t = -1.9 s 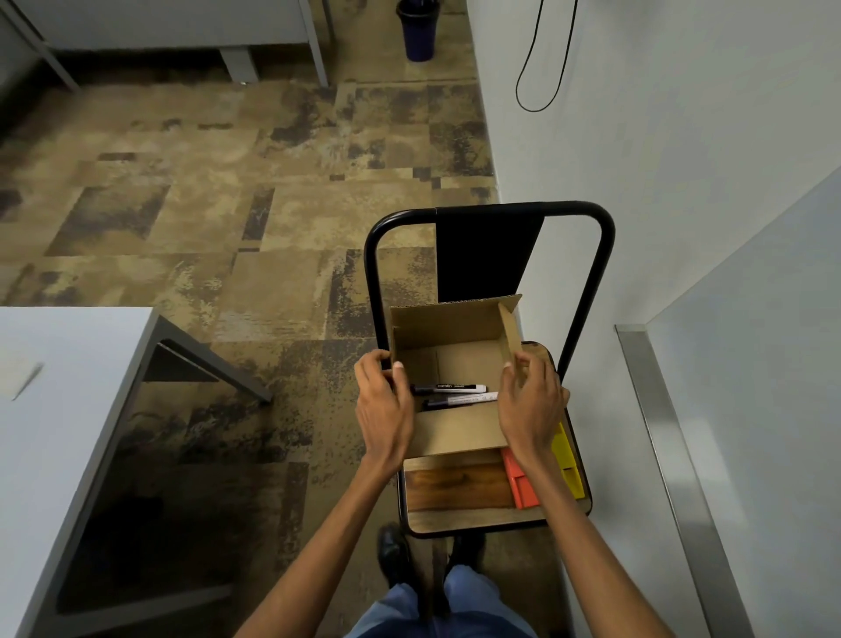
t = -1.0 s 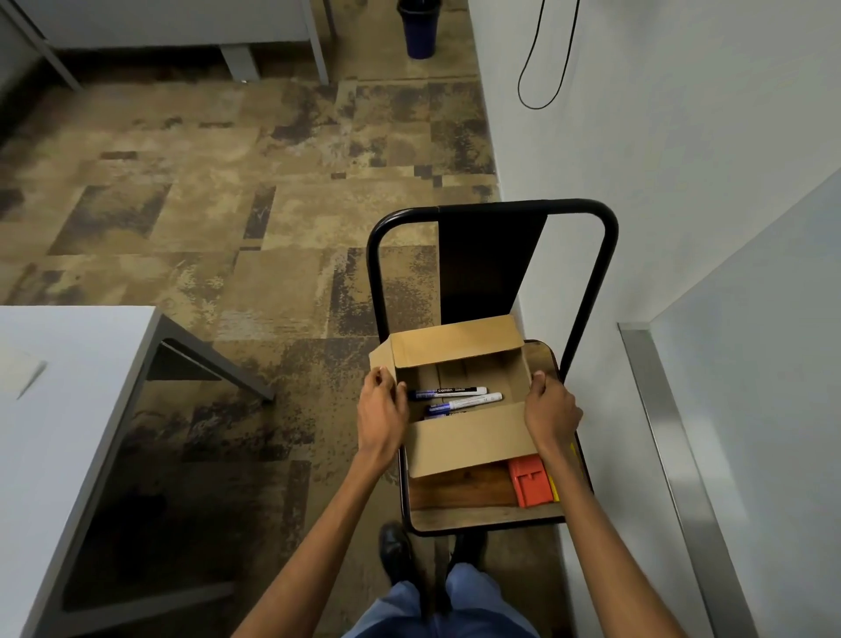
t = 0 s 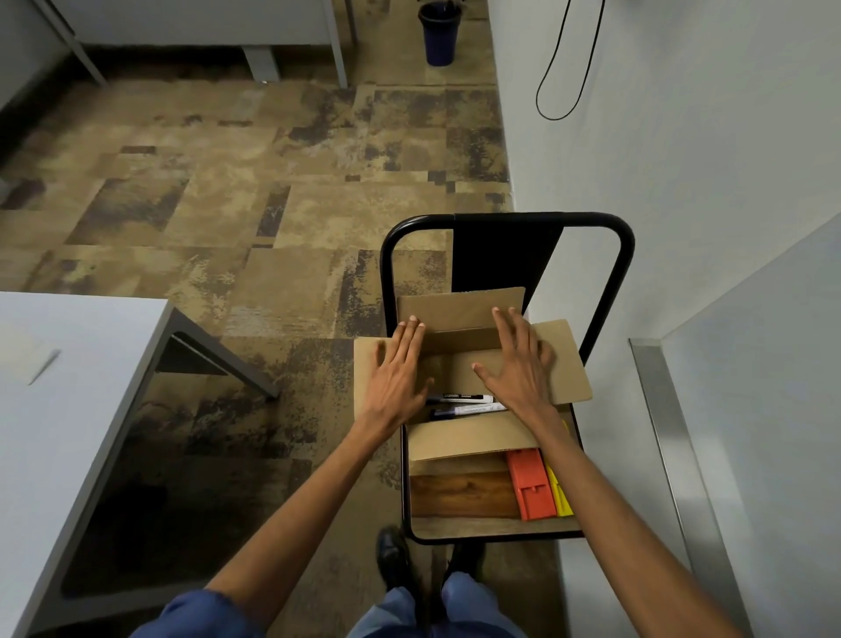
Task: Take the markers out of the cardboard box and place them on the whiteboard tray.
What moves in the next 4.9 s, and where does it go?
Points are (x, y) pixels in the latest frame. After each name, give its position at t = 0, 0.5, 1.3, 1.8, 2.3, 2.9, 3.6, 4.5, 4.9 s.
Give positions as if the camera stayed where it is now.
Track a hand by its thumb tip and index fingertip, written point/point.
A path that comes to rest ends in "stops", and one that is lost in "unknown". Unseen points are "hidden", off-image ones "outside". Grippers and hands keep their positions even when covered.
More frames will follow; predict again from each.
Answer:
white marker: (460, 397) (460, 397) (467, 406) (471, 410) (455, 387) (438, 399) (485, 404) outside outside
pair of blue-capped markers: (469, 410) (469, 410) (469, 410) (476, 373) (479, 374) (485, 390) (496, 418) outside hidden
left hand: (432, 379)/(417, 324) (438, 381)/(442, 364) (430, 390)/(440, 384) (450, 400)/(448, 391) (431, 384)/(428, 389) (407, 397)/(413, 394) (450, 394)/(463, 386) outside outside
right hand: (474, 367)/(499, 313) (470, 376)/(479, 354) (467, 395)/(467, 386) (499, 395)/(490, 372) (486, 394)/(486, 387) (460, 419)/(465, 405) (519, 417)/(520, 402) outside outside

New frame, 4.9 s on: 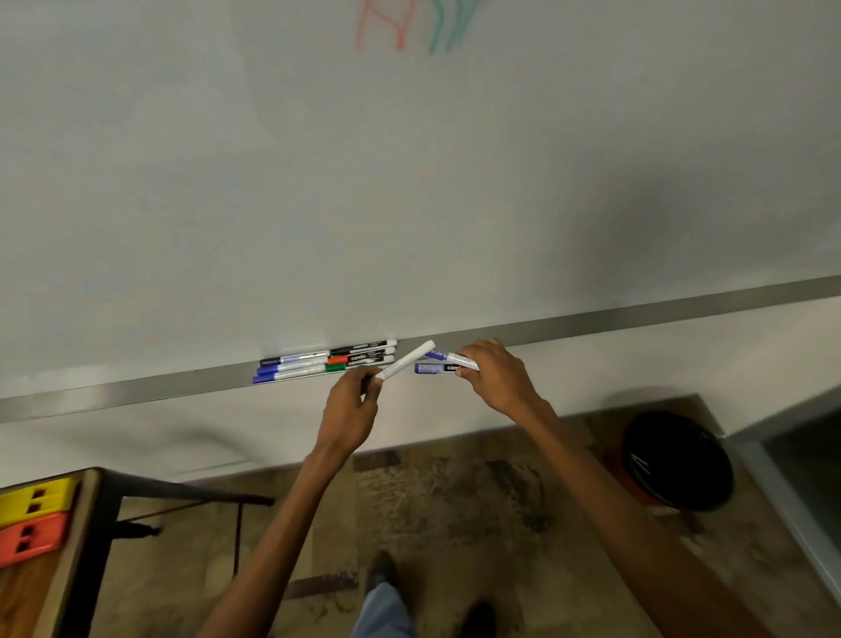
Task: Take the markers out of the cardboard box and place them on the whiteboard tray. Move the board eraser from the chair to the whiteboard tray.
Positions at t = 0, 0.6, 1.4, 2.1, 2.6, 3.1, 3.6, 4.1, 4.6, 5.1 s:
white marker: (402, 362) (374, 325) (397, 326) (436, 341) (433, 346) stops
pair of blue-capped markers: (453, 362) (427, 342) (456, 332) (482, 326) (461, 326) (431, 333) stops
left hand: (377, 378)/(381, 378) (355, 334)/(357, 351) (378, 331)/(383, 327) (429, 337)/(432, 337) (416, 354)/(417, 338) (392, 357)/(390, 336) (398, 359)/(385, 344) (376, 361)/(356, 346) (381, 363)/(356, 346) (369, 349)/(347, 334)
right hand: (457, 370)/(458, 357) (429, 345)/(432, 338) (453, 334)/(461, 343) (482, 324)/(490, 325) (468, 332)/(465, 322) (437, 345)/(437, 328) (430, 363)/(429, 334) (416, 356)/(425, 338) (414, 358)/(426, 340) (395, 339)/(400, 326)

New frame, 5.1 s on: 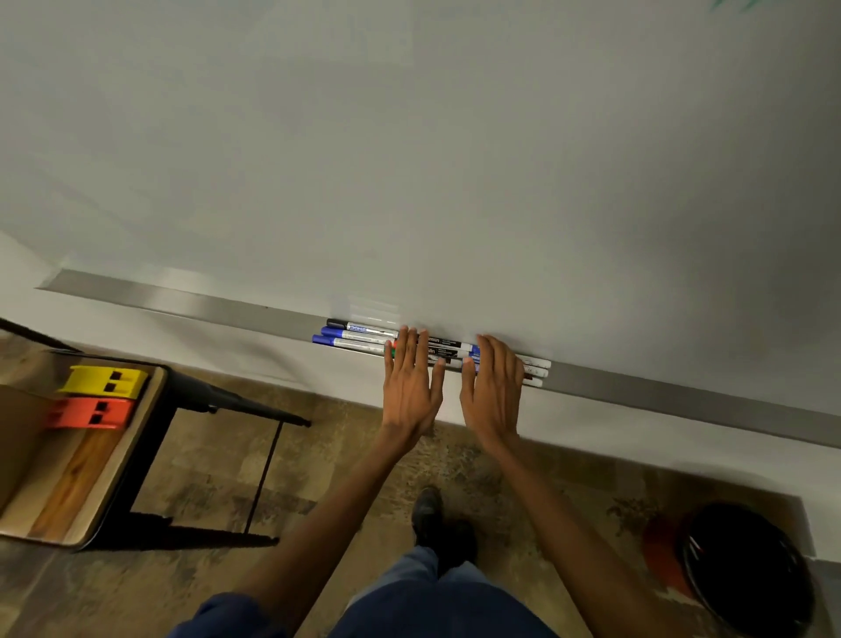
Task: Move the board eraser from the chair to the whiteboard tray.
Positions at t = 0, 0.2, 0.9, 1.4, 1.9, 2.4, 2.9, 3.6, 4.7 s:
orange-red board eraser: (92, 413) (92, 413) (92, 413) (97, 410) (98, 412) (138, 394) (257, 311) (290, 320) (281, 318)
left hand: (439, 360)/(421, 330) (403, 357)/(385, 333) (92, 421)/(72, 406) (58, 436)/(39, 405) (70, 412)/(72, 396) (95, 412)/(87, 392) (222, 327)/(217, 306) (259, 330)/(260, 312) (90, 397)/(76, 358)
right hand: (472, 358)/(482, 340) (438, 348)/(443, 332) (130, 391)/(129, 371) (79, 424)/(90, 394) (81, 432)/(93, 406) (131, 408)/(135, 386) (258, 333)/(263, 312) (298, 345)/(299, 322) (106, 396)/(119, 362)

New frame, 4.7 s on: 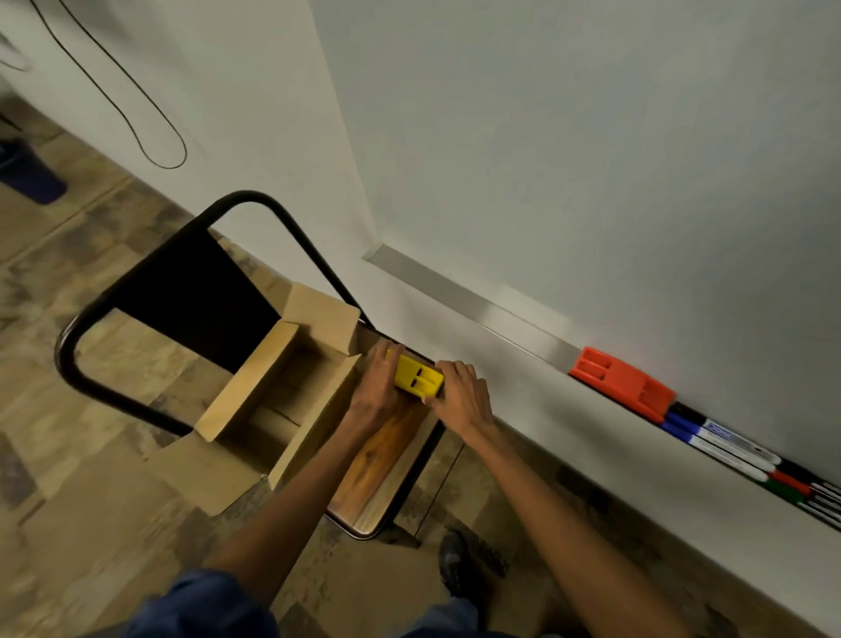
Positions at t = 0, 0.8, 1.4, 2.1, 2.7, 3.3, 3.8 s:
yellow board eraser: (411, 375) (425, 371) (662, 423) outside outside outside outside
left hand: (408, 393)/(403, 348) (412, 383)/(420, 352) (641, 451)/(654, 402) outside outside outside outside
right hand: (425, 398)/(438, 366) (441, 398)/(442, 357) (661, 455)/(695, 410) outside outside outside outside

